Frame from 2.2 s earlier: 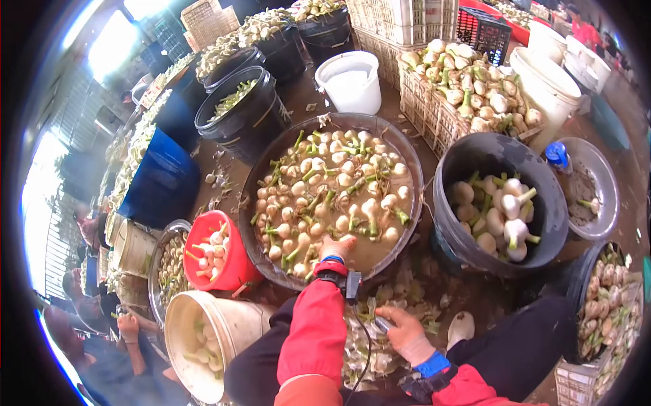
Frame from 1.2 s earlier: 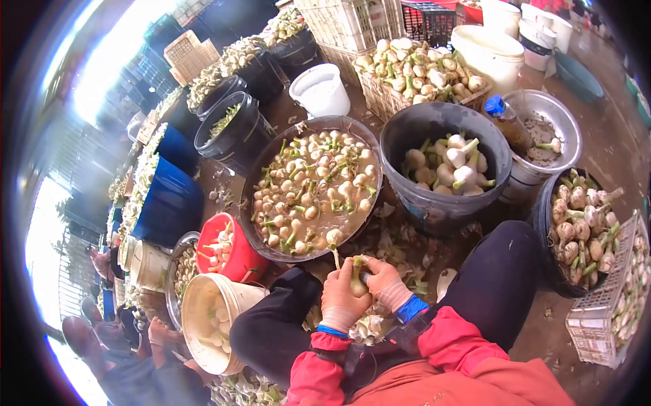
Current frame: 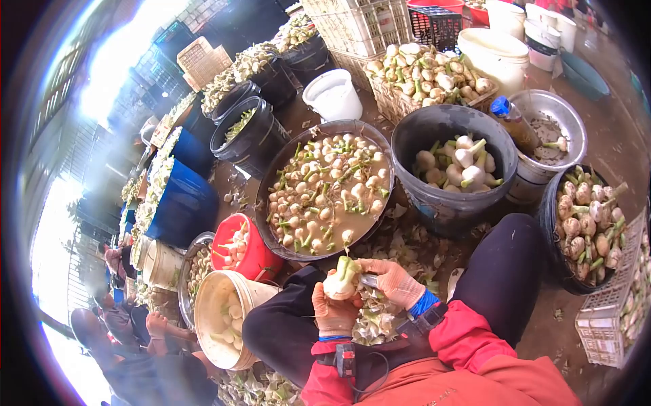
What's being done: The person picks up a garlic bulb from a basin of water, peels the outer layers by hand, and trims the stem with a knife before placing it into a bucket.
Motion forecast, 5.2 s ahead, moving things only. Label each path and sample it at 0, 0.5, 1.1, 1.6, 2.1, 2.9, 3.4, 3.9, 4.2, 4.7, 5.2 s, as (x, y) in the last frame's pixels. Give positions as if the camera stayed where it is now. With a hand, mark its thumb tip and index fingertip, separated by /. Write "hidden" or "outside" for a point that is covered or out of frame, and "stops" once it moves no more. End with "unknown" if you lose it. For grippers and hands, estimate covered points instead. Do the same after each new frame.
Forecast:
large garlic bulb with green stem: (341, 283) (343, 281) (354, 269) (350, 292) (363, 295) (369, 292) (363, 290) (348, 265) (435, 129) (493, 168) (493, 168)
small metal knife: (368, 280) (361, 291) (360, 284) (373, 284) (375, 281) (380, 272) (371, 279) (367, 288) (365, 293) (365, 287) (371, 259)
left hand: (319, 286)/(334, 273) (322, 265)/(334, 263) (371, 284)/(340, 264) (324, 282)/(341, 281) (344, 284)/(356, 284) (355, 291)/(359, 275) (362, 300)/(352, 276) (333, 267)/(335, 257) (331, 181)/(347, 173) (351, 240)/(357, 235) (342, 246)/(348, 242)
right hand: (364, 282)/(352, 266) (360, 291)/(357, 280) (363, 291)/(357, 281) (372, 283)/(375, 263) (373, 283)/(366, 267) (380, 272)/(377, 262) (367, 277)/(364, 266) (376, 300)/(366, 292) (371, 296)/(360, 287) (364, 287)/(360, 280) (374, 261)/(375, 245)

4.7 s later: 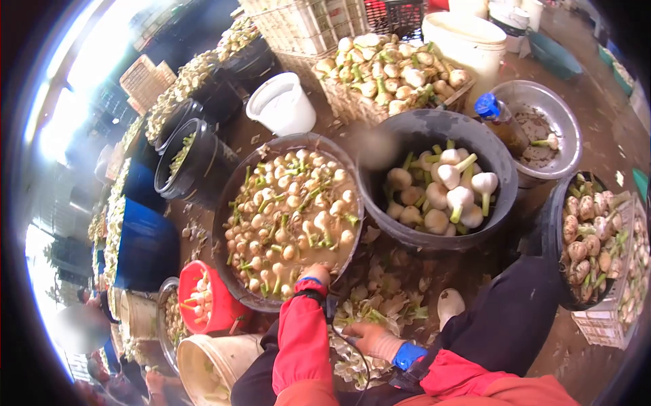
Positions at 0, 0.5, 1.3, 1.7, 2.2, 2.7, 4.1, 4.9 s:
garlic bulb with long stem: hidden (337, 326) (355, 355) (346, 360) (350, 351) (347, 353) (334, 358) (356, 371)
small metal knife: (350, 339) (352, 321) (358, 338) (353, 346) (358, 341) (360, 339) (354, 347) (367, 323)
left hand: (324, 278)/(329, 270) (316, 313)/(322, 303) (367, 360)/(345, 337) (327, 352)/(337, 344) (359, 352)/(355, 341) (341, 361)/(324, 338) (311, 347)/(346, 346) (352, 386)/(347, 342)
right hand: (349, 340)/(342, 332) (356, 322)/(354, 305) (355, 341)/(344, 329) (347, 347)/(338, 334) (353, 344)/(346, 333) (356, 340)/(343, 328) (352, 345)/(340, 333) (364, 318)/(366, 305)

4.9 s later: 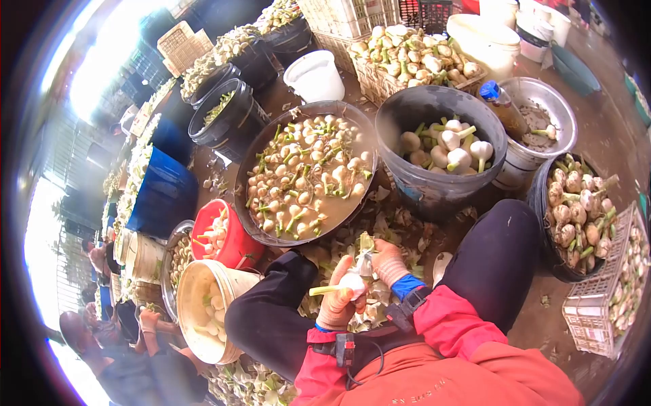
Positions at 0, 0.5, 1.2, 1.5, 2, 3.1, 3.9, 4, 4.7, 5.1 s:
garlic bulb with long stem: (351, 285) (343, 272) (344, 276) (313, 270) (457, 148) (443, 144) stops
garlic bulb with pale stem: hidden hidden hidden hidden hidden (344, 266) (350, 277) (351, 277) (346, 273) (341, 265)
small metal knife: (367, 260) (357, 261) (357, 262) (352, 282) hidden (354, 256) (358, 268) (360, 267) (359, 256) (361, 253)
left hand: (346, 292)/(348, 257) (347, 275)/(334, 261) (334, 281)/(329, 272) (296, 273)/(302, 263) (364, 182)/(366, 178) (362, 270)/(332, 246) (366, 286)/(340, 256) (366, 285)/(340, 257) (362, 278)/(329, 251) (318, 263)/(338, 261)
right hand: (365, 253)/(368, 244) (351, 261)/(350, 251) (359, 255)/(357, 242) (358, 284)/(348, 278) (355, 270)/(350, 263) (351, 259)/(345, 249) (353, 267)/(347, 255) (355, 265)/(348, 254) (355, 256)/(350, 245) (357, 261)/(347, 247)

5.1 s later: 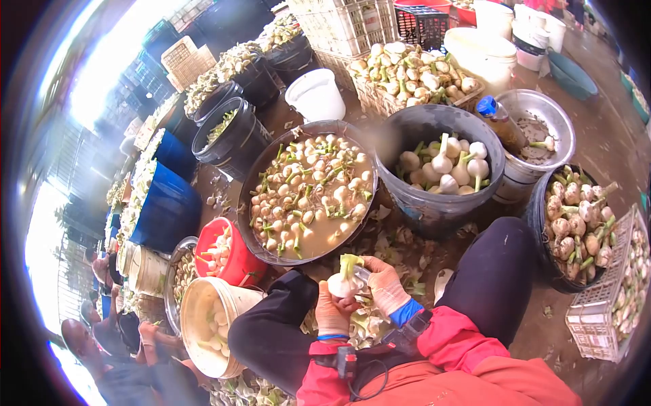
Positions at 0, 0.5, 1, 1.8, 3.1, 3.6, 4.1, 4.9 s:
garlic bulb with pale stem: (343, 284) (345, 293) (354, 297) (310, 291) (467, 136) stops
small garlic bulb: hidden hidden hidden hidden (339, 230) (345, 283) (348, 286) (333, 287)
small metal knife: (361, 273) (360, 279) (361, 277) (369, 275) (348, 291) (355, 277) (361, 279) (349, 285)
left hand: (319, 283)/(339, 281) (342, 291)/(341, 279) (360, 309)/(346, 272) (290, 291)/(300, 276) (345, 238)/(342, 229) (356, 291)/(337, 267) (357, 292)/(340, 270) (318, 282)/(330, 282)
right hand: (358, 281)/(347, 267) (353, 276)/(347, 271) (354, 277)/(344, 273) (374, 276)/(361, 265) (346, 287)/(345, 285) (354, 277)/(351, 260) (357, 278)/(354, 264) (350, 284)/(344, 269)

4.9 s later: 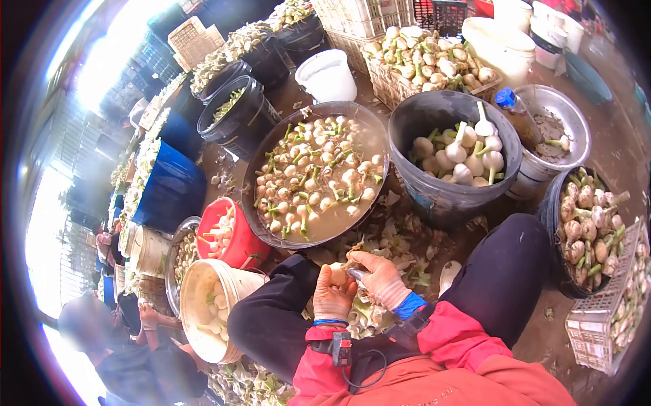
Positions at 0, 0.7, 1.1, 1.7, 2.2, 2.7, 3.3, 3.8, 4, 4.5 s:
small garlic bulb: (338, 274) (339, 274) (349, 274) (351, 271) (345, 271) (358, 276) (349, 274) (356, 281) (353, 280) (366, 284)
small metal knife: (355, 273) (360, 272) (363, 272) (367, 267) (359, 274) (360, 275) (361, 275) (380, 258) (367, 271) (384, 255)
left hand: (323, 268)/(335, 269) (322, 271)/(338, 271) (342, 274)/(347, 271) (342, 275)/(343, 265) (350, 283)/(334, 264) (361, 286)/(349, 266) (350, 276)/(342, 265) (347, 288)/(352, 266) (344, 280)/(351, 263) (361, 297)/(348, 255)
right hand: (356, 273)/(350, 256) (362, 272)/(357, 254) (362, 270)/(354, 257) (366, 267)/(356, 249) (362, 273)/(358, 253) (365, 276)/(361, 256) (364, 275)/(357, 255) (389, 260)/(380, 242) (365, 275)/(359, 249) (381, 254)/(375, 243)

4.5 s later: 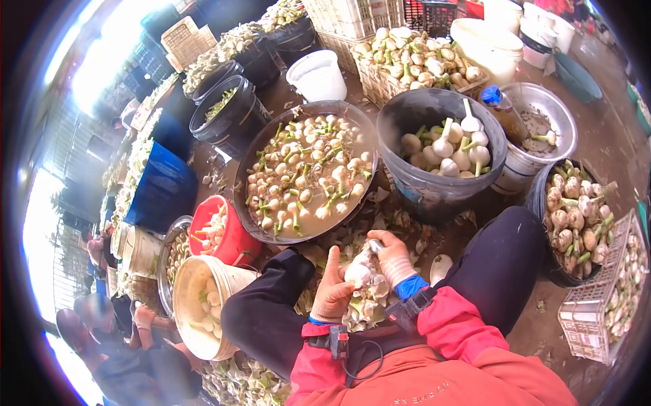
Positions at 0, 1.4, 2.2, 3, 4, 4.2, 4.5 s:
small garlic bulb: (357, 274) (334, 273) (332, 273) (401, 121) (223, 215) (187, 291) hidden
small metal knife: (374, 247) (345, 282) (343, 282) (339, 275) (346, 267) (348, 267) (318, 265)
left hand: (353, 287)/(339, 246) (318, 262)/(340, 262) (316, 264)/(338, 260) (387, 108)/(397, 110) (204, 206)/(217, 201) (174, 278)/(178, 275) (216, 288)/(219, 284)
right hand: (371, 246)/(365, 235) (349, 286)/(343, 277) (347, 279)/(341, 275) (345, 278)/(345, 277) (352, 272)/(349, 272) (352, 274)/(348, 274) (327, 277)/(321, 260)

